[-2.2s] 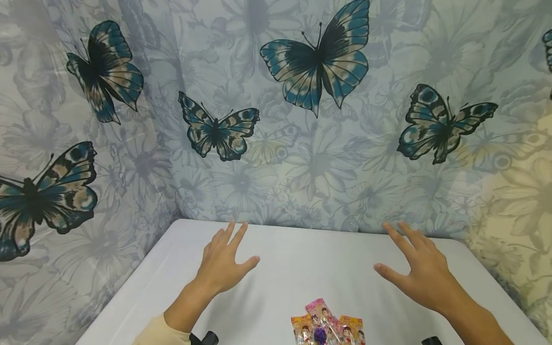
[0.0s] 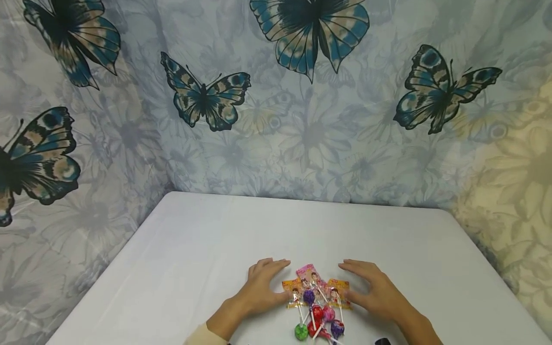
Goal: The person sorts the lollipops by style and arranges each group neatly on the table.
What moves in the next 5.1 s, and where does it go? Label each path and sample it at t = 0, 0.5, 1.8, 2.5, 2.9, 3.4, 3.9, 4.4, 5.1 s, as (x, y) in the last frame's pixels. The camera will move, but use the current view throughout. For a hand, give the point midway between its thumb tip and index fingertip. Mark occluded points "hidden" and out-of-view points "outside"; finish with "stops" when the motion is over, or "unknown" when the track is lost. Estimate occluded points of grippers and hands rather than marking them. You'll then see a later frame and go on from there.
orange flat-wrapped lollipop: (293, 293) (293, 293) (293, 291) (291, 284) (290, 278) (283, 249) (276, 232) (274, 228) (276, 225)
left hand: (298, 281) (303, 290) (304, 291) (300, 282) (298, 278) (290, 249) (283, 230) (282, 226) (282, 224)
right hand: (350, 281) (347, 292) (343, 297) stops

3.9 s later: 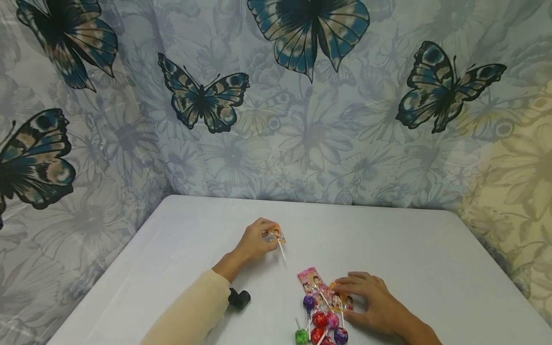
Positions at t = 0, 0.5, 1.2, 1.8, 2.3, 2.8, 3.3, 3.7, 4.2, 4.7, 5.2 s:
orange flat-wrapped lollipop: (342, 300) (342, 300) (342, 300) (342, 300) (341, 300) (346, 289) (339, 266) (328, 252) (316, 239) (310, 235) (304, 230)
right hand: (345, 303) (345, 303) (345, 303) (345, 304) (346, 302) (351, 295) (345, 270) (335, 256) (323, 241) (317, 237) (309, 231)

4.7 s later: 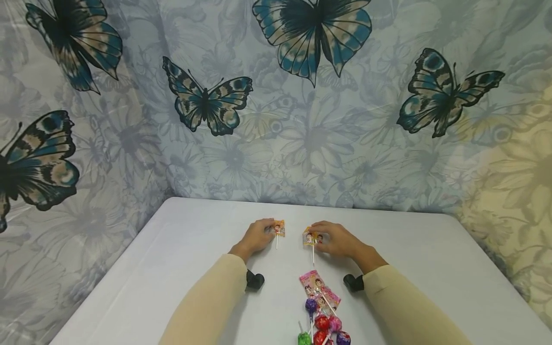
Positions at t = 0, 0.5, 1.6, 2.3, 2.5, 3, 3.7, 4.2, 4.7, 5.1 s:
orange flat-wrapped lollipop: (312, 238) (305, 232) stops
pink flat-wrapped lollipop: (312, 283) (312, 283) (312, 283) (312, 283) (312, 283) (312, 283) (312, 283) (315, 283) (320, 275) (324, 271)
right hand: (319, 239) (311, 233) (315, 230) (326, 240) (330, 250) (327, 272) (319, 285) (319, 287) (322, 278) (325, 274)

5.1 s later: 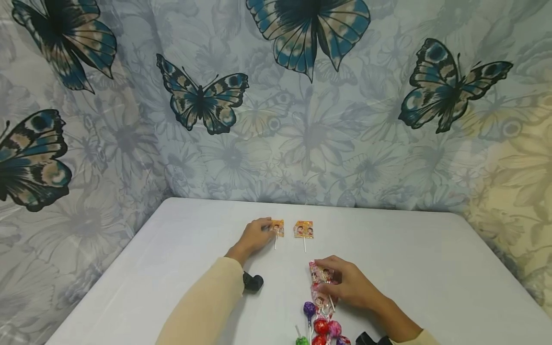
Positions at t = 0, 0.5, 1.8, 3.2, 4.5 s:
pink flat-wrapped lollipop: (323, 273) (330, 262) (329, 234) stops
right hand: (324, 276) (334, 262) (333, 231) (336, 227) (345, 255)

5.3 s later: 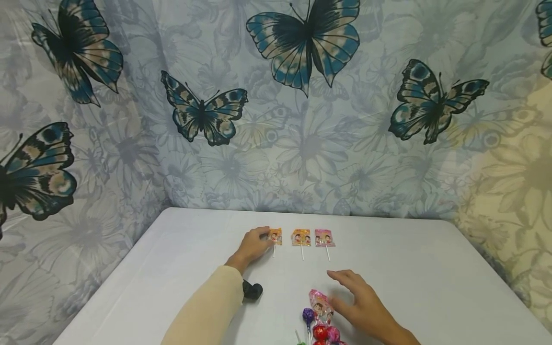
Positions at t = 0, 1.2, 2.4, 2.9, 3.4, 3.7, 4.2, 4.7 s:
pink flat-wrapped lollipop: (322, 306) (323, 305) (320, 304) (318, 300) (313, 310) (314, 309) (316, 309) (316, 295)
right hand: (334, 287) (327, 308) (324, 311) (325, 306) (329, 302) (321, 308) (320, 314) (325, 291)

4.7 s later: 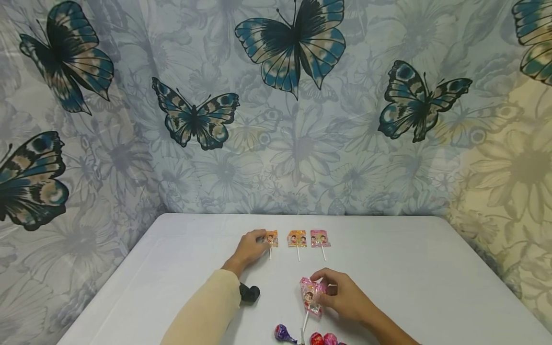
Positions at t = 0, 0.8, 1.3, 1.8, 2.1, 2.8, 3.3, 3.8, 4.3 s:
pink flat-wrapped lollipop: (311, 295) (326, 272) (343, 245) (344, 238) stops
right hand: (320, 291) (337, 264) (354, 238) (357, 232) (357, 232) (354, 232) (354, 232) (352, 234) (351, 236)

